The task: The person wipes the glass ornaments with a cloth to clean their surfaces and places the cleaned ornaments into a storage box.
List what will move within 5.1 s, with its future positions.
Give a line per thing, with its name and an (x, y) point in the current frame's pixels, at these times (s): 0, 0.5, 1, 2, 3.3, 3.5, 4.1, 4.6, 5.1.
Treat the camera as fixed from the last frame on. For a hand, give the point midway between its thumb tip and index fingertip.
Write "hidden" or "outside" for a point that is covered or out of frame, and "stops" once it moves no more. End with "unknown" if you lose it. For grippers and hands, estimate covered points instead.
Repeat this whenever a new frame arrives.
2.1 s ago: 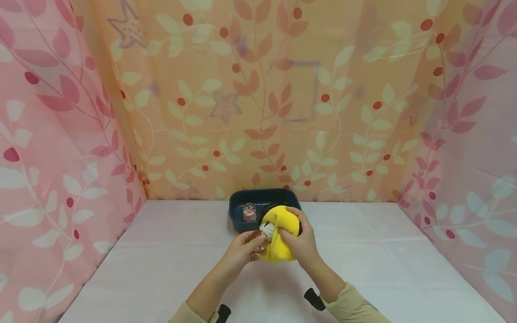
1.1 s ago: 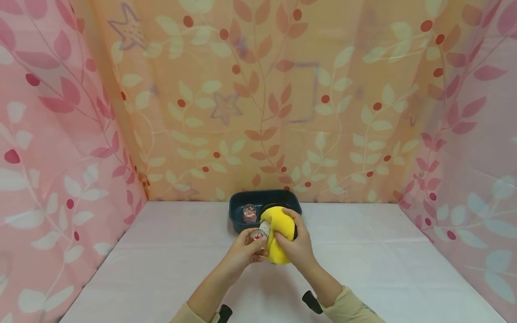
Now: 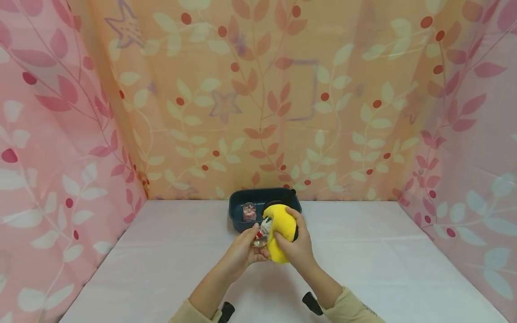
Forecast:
yellow cloth with black trim: (280, 231) (284, 230) (287, 226) (281, 238) (278, 239) (279, 239) (279, 236) (278, 242) (283, 243)
right hand: (279, 223) (285, 220) (293, 213) (282, 220) (276, 222) (278, 223) (280, 219) (278, 225) (286, 225)

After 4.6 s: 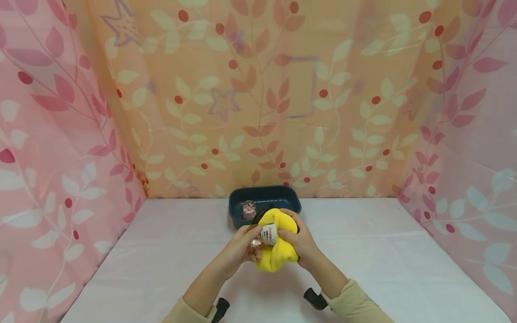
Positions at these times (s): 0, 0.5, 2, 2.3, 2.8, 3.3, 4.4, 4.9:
yellow cloth with black trim: (278, 240) (283, 241) (315, 242) (315, 243) (315, 243) (311, 244) (315, 238) (315, 238)
glass globe ornament with white base: (264, 238) (268, 231) (266, 206) stops
left hand: (261, 230) (265, 222) (267, 203) (269, 205) (267, 208) (262, 202) (255, 227) (260, 242)
right hand: (278, 223) (285, 222) (320, 225) (321, 226) (320, 226) (317, 227) (322, 222) (321, 222)

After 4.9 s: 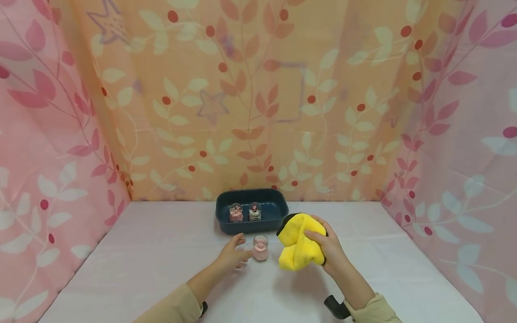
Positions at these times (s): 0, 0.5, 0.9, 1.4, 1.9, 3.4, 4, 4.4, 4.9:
yellow cloth with black trim: (301, 240) (301, 240) (300, 243) (301, 243) (302, 242) (281, 226) (270, 234) (274, 230) (279, 234)
glass globe ornament with pink base: (260, 249) (260, 248) (260, 248) (260, 247) (258, 244) (255, 233) (256, 240) (258, 239) (260, 238)
left hand: (247, 245) (255, 249) (258, 248) (262, 251) (261, 248) (260, 237) (264, 246) stops
right hand: (308, 224) (307, 225) (306, 227) (307, 227) (309, 226) (285, 215) (263, 225) (272, 217) (280, 217)

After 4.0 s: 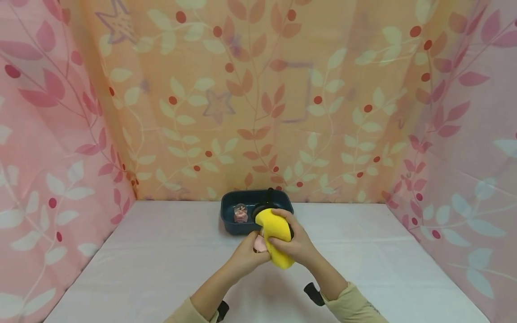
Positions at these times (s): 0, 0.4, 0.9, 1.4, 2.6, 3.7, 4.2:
yellow cloth with black trim: (276, 235) (280, 231) (284, 235) (284, 233) (286, 232) (280, 234) (283, 228)
left hand: (269, 247) (270, 248) (270, 249) (267, 241) (265, 234) (264, 235) (260, 230)
right hand: (269, 227) (278, 218) (286, 218) (284, 224) (289, 217) (277, 226) (283, 217)

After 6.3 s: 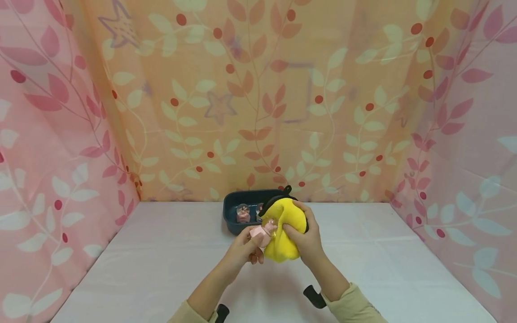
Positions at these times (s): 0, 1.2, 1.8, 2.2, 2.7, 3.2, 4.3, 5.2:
yellow cloth with black trim: (285, 229) (281, 233) (284, 232) (285, 234) (284, 236) (285, 231) (282, 233) (275, 235)
glass globe ornament with pink base: (264, 233) (261, 234) (262, 236) (255, 230) (247, 237) (251, 240) (256, 240) (258, 241)
left hand: (263, 233) (260, 229) (260, 230) (252, 224) (248, 227) (254, 246) (251, 244) (264, 242)
right hand: (287, 216) (279, 227) (287, 219) (289, 219) (289, 221) (287, 219) (283, 219) (274, 224)

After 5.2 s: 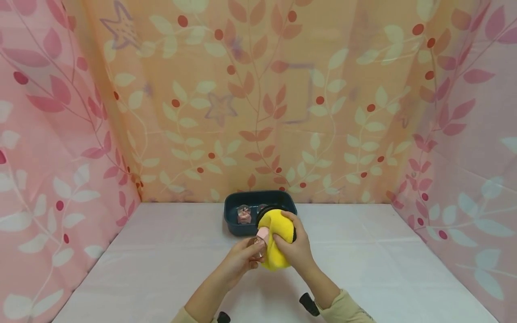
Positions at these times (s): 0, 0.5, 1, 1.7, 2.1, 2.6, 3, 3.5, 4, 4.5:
left hand: (265, 243) (255, 241) (258, 241) (259, 240) (253, 239) (259, 238) (259, 244) (255, 239) (257, 240) (253, 238)
right hand: (275, 225) (288, 220) (273, 231) (284, 222) (286, 223) (270, 230) (276, 227) (288, 223) (272, 231) (283, 223)

